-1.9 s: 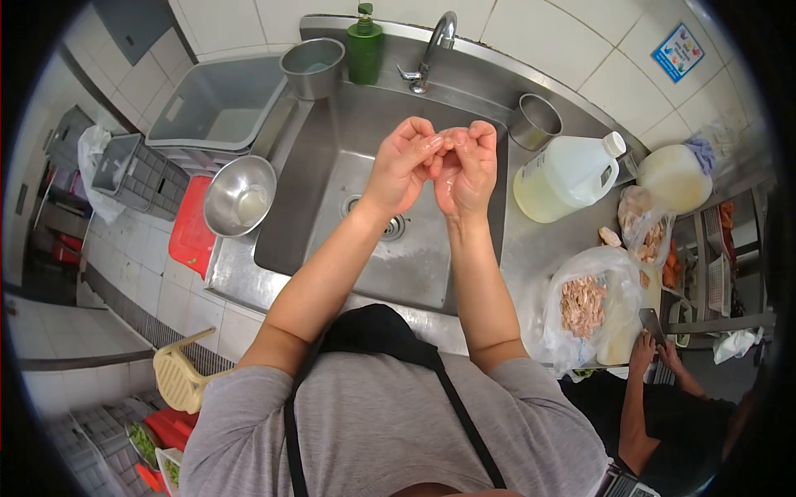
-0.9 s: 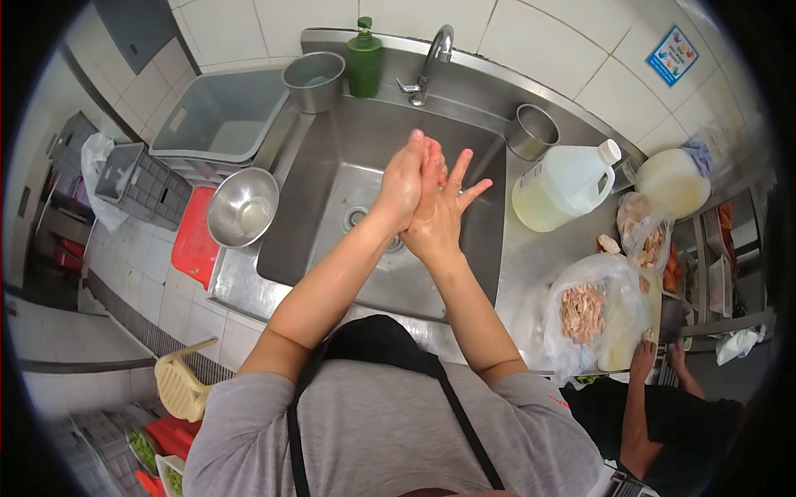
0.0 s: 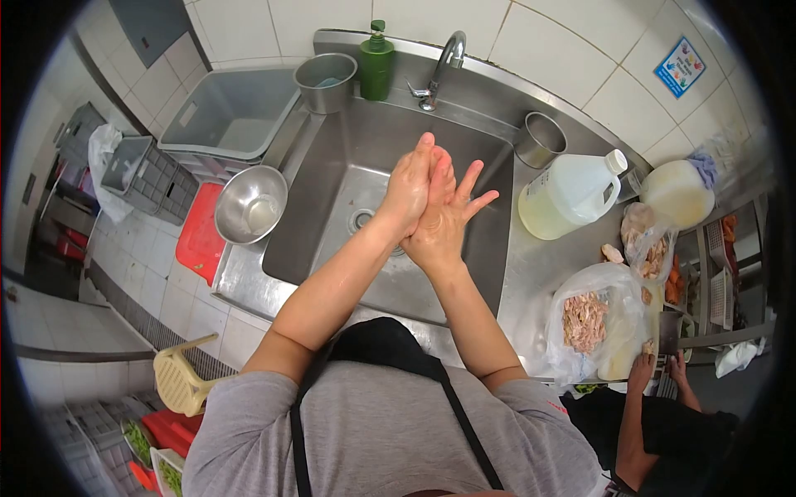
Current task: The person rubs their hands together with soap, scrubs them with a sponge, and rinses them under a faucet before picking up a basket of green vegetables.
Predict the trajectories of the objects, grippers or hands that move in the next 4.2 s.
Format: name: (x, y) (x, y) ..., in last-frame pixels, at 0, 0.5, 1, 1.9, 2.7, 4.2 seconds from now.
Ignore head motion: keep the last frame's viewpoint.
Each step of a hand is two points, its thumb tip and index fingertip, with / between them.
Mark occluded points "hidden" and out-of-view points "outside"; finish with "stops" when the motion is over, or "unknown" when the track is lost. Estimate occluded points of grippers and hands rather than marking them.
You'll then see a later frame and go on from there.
left hand: (425, 134)/(443, 176) (424, 135)/(441, 166) (426, 141)/(432, 148) (426, 139)/(428, 149) (424, 134)/(435, 140) (231, 201)/(232, 196)
right hand: (396, 206)/(446, 163) (409, 225)/(423, 172) (458, 205)/(466, 202) (462, 196)/(466, 192) (449, 208)/(458, 194) (259, 205)/(250, 197)

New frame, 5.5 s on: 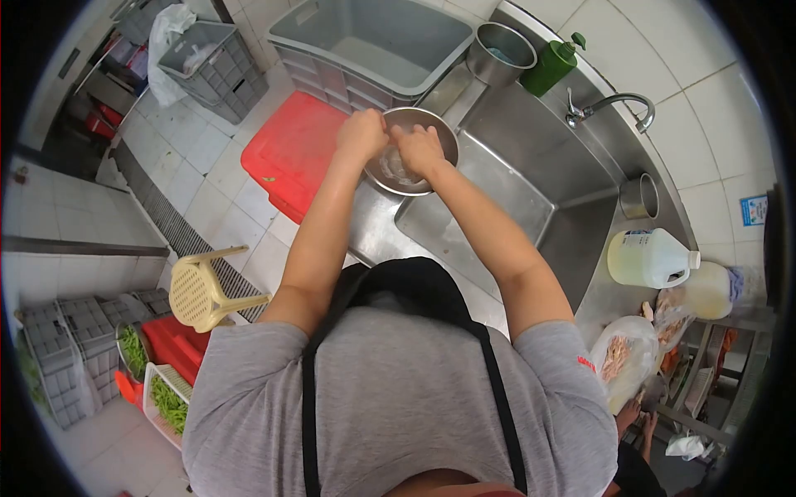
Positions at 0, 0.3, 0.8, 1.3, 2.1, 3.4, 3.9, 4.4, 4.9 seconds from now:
left hand: (383, 138)/(380, 128) (388, 140)/(383, 128) (387, 138)/(381, 128) (385, 136)/(380, 124) (448, 89)/(462, 107) (436, 69)/(447, 84) (425, 57)/(428, 75) (461, 66)/(452, 90) (505, 140)/(495, 145)
right hand: (403, 147)/(397, 139) (401, 150)/(396, 140) (400, 155)/(396, 142) (405, 151)/(399, 138) (438, 152)/(451, 110) (417, 164)/(427, 109) (421, 146)/(421, 116) (558, 105)/(545, 135) (543, 132)/(540, 128)

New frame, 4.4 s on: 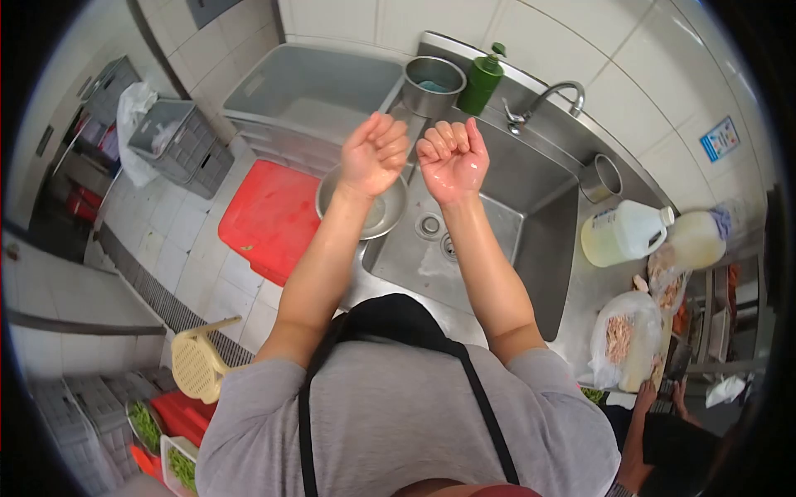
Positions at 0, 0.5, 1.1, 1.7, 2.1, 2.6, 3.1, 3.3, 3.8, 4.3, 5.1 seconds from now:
blue and green sponge: (432, 86) (432, 86) (449, 78) (471, 68) (505, 107) (542, 160) (534, 161) (526, 155) (536, 154) (546, 152) (544, 154)
left hand: (375, 112)/(372, 136) (441, 166)/(431, 173) (461, 85)/(458, 85) (482, 72)/(482, 56) (549, 122)/(551, 133) (559, 133)/(561, 141) (526, 128)/(524, 142) (515, 126)/(522, 143) (550, 159)/(535, 142) (557, 133)/(544, 135) (541, 130)/(543, 143)
right hand: (472, 120)/(466, 151) (478, 147)/(475, 145) (496, 121)/(505, 105) (520, 132)/(513, 135) (543, 125)/(555, 132) (558, 153)/(547, 150) (556, 147)/(543, 155) (550, 149)/(538, 151) (522, 169)/(537, 152) (535, 149)/(535, 152) (547, 148)/(556, 154)

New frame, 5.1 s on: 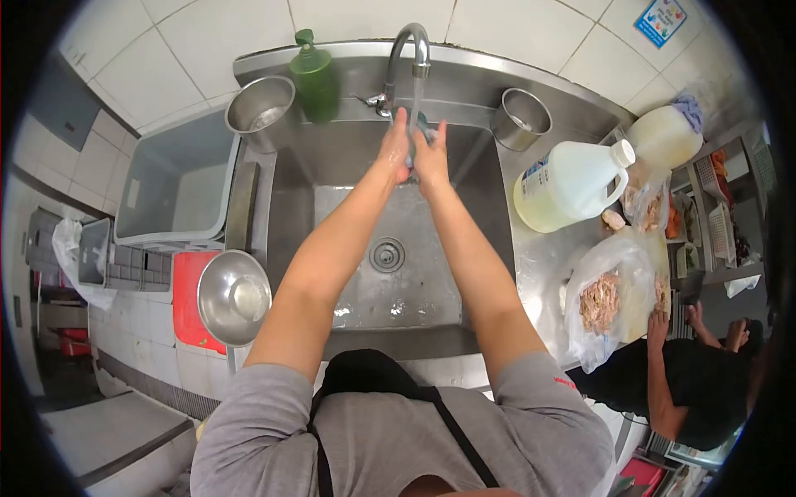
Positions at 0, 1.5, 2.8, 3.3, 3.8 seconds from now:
blue and green sponge: (419, 134) (417, 137) (410, 145) (380, 139) hidden
left hand: (399, 109)/(416, 118) (431, 100)/(431, 119) (410, 94)/(410, 119) (384, 132)/(382, 115) (275, 88)/(278, 67)
right hand: (415, 129)/(437, 124) (411, 142)/(389, 149) (392, 146)/(399, 132) (368, 167)/(369, 155) (390, 115)/(399, 131)

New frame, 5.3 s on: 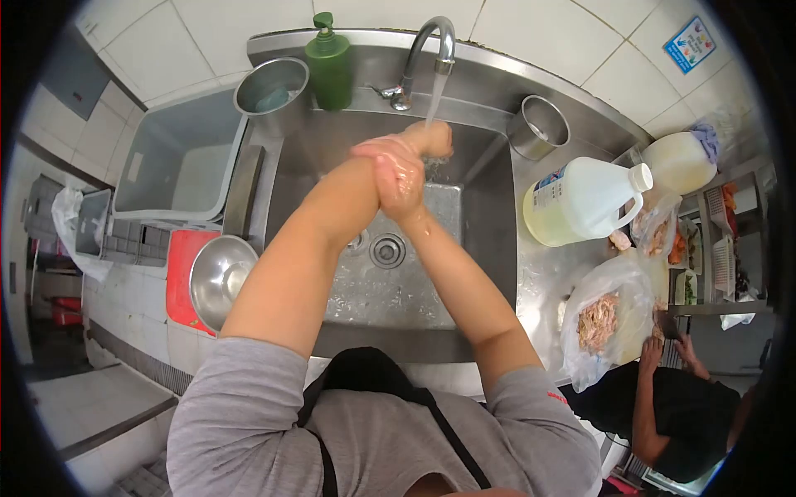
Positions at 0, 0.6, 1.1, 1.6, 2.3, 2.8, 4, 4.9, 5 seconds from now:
shallow stainless steel bowl: (223, 283) (223, 283) (223, 283) (223, 283) (223, 283) (223, 283) (221, 284) (387, 272) (393, 270)
left hand: (448, 153)/(445, 145) (412, 105)/(421, 115) (410, 135)/(413, 147) (405, 130)/(400, 148) (408, 131)/(421, 146) (452, 174)/(468, 181) (200, 300)/(205, 298) (352, 264)/(339, 269) (356, 264)/(347, 268)
right hand: (378, 160)/(363, 155) (419, 131)/(408, 126) (455, 112)/(446, 122) (432, 100)/(442, 123) (423, 107)/(432, 128) (389, 148)/(401, 147) (359, 118)/(360, 104) (467, 238)/(472, 231) (536, 229)/(548, 223)

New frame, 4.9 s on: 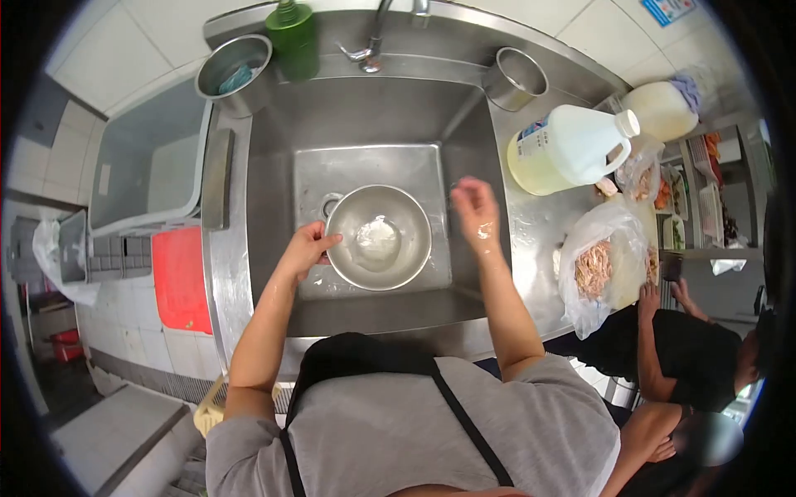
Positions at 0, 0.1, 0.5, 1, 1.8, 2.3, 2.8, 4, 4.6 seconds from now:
shallow stainless steel bowl: (378, 237) (383, 235) (369, 200) (347, 203) (316, 173) (316, 174) (316, 174) (316, 174) hidden
plastic gallon jug of yellow liquid: (567, 149) (567, 149) (567, 150) (567, 153) (571, 160) (571, 158) (545, 244) (378, 371) (395, 449)
left hand: (340, 235)/(327, 242) (345, 235)/(336, 240) (338, 217)/(336, 219) (321, 223)/(317, 224) (318, 191)/(314, 195) (304, 194)/(309, 199) (307, 296)/(306, 279) (225, 454)/(222, 449) (350, 455)/(355, 449)
right hand: (456, 193)/(460, 186) (527, 178)/(539, 171) (618, 149)/(615, 149) (617, 156)/(615, 158) (623, 162)/(623, 162) (612, 167)/(620, 162) (592, 258)/(608, 246) (431, 439)/(426, 416) (405, 463)/(410, 466)

